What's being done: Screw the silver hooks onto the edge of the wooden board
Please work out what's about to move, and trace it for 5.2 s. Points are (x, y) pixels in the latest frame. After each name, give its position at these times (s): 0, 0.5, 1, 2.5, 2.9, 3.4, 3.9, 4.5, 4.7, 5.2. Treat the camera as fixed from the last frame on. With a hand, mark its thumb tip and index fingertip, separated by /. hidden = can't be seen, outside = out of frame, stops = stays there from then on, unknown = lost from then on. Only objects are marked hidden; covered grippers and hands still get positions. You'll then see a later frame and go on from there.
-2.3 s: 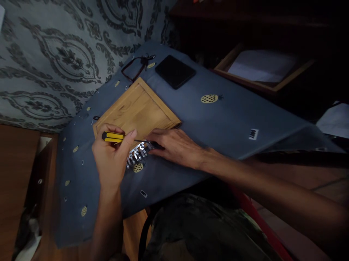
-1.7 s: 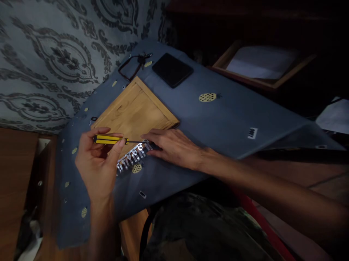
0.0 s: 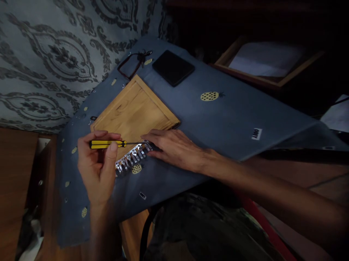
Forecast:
left hand: (116, 141)/(105, 135) (119, 137)/(96, 132) (117, 140)/(106, 133) (119, 141)/(108, 132) (122, 139)/(111, 131) (120, 140)/(110, 128) (105, 133)/(111, 142) (116, 125)/(117, 129) (94, 113)/(105, 123) (84, 105)/(110, 125)
right hand: (149, 152)/(143, 143) (150, 152)/(142, 142) (151, 152)/(143, 140) (151, 152)/(147, 143) (150, 153)/(148, 145) (150, 153)/(150, 145) stops

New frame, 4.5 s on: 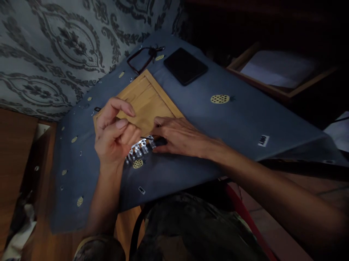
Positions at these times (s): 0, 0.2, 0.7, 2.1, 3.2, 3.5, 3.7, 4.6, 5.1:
left hand: (131, 115)/(130, 120) (110, 100)/(118, 112) (101, 90)/(122, 115) (96, 93)/(117, 105) (83, 86)/(126, 107) (119, 97)/(138, 119) (112, 93)/(128, 114) (87, 97)/(118, 115) (92, 100)/(118, 116)

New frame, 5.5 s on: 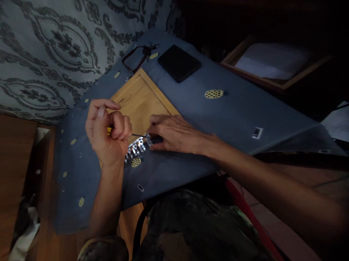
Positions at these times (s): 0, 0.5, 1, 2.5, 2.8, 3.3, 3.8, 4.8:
left hand: (101, 99)/(114, 112) (98, 106)/(109, 115) (96, 104)/(109, 117) (87, 87)/(121, 108) (118, 92)/(127, 113) (92, 91)/(118, 111) (100, 83)/(130, 114) (71, 99)/(110, 116)

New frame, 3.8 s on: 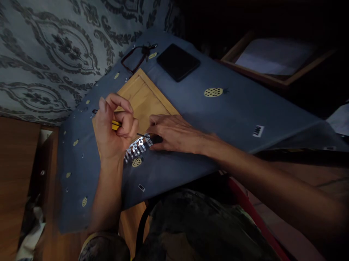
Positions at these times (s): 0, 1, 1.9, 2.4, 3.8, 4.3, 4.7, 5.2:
yellow and black screwdriver: (127, 130) (121, 133) (115, 135) (107, 139) (112, 131) (115, 133) (119, 133) (119, 135)
left hand: (96, 86)/(128, 115) (70, 102)/(108, 117) (97, 97)/(121, 108) (96, 100)/(127, 119) (98, 103)/(122, 127) (81, 105)/(105, 117) (83, 108)/(110, 118) (86, 103)/(113, 121)

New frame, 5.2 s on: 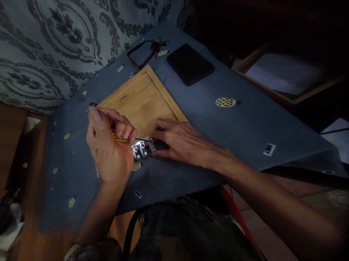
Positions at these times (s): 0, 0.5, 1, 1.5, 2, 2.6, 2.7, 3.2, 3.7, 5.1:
yellow and black screwdriver: (125, 140) (128, 133) (129, 131) (126, 137) (129, 132) (120, 133) (120, 133) (124, 135) (123, 136) (126, 133)
left hand: (89, 97)/(120, 124) (92, 83)/(124, 123) (115, 94)/(134, 123) (87, 89)/(128, 120) (116, 101)/(134, 124) (105, 105)/(117, 127) (108, 106)/(119, 126) (112, 118)/(132, 134) (119, 115)/(135, 123) (112, 97)/(134, 117)

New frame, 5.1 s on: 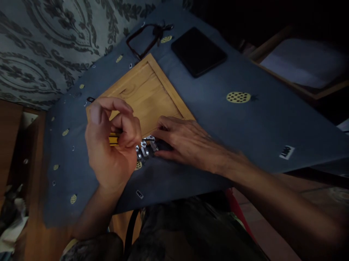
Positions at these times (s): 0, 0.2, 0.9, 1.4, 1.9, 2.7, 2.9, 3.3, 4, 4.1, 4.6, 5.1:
yellow and black screwdriver: (124, 139) (128, 136) (114, 144) (119, 140) (119, 141) (125, 142) (122, 139) (125, 138) (107, 140) (111, 143) (117, 141) (121, 139)
left hand: (104, 94)/(133, 118) (103, 89)/(139, 119) (68, 114)/(109, 141) (101, 111)/(119, 134) (90, 112)/(115, 136) (113, 105)/(136, 117) (96, 89)/(120, 106) unknown

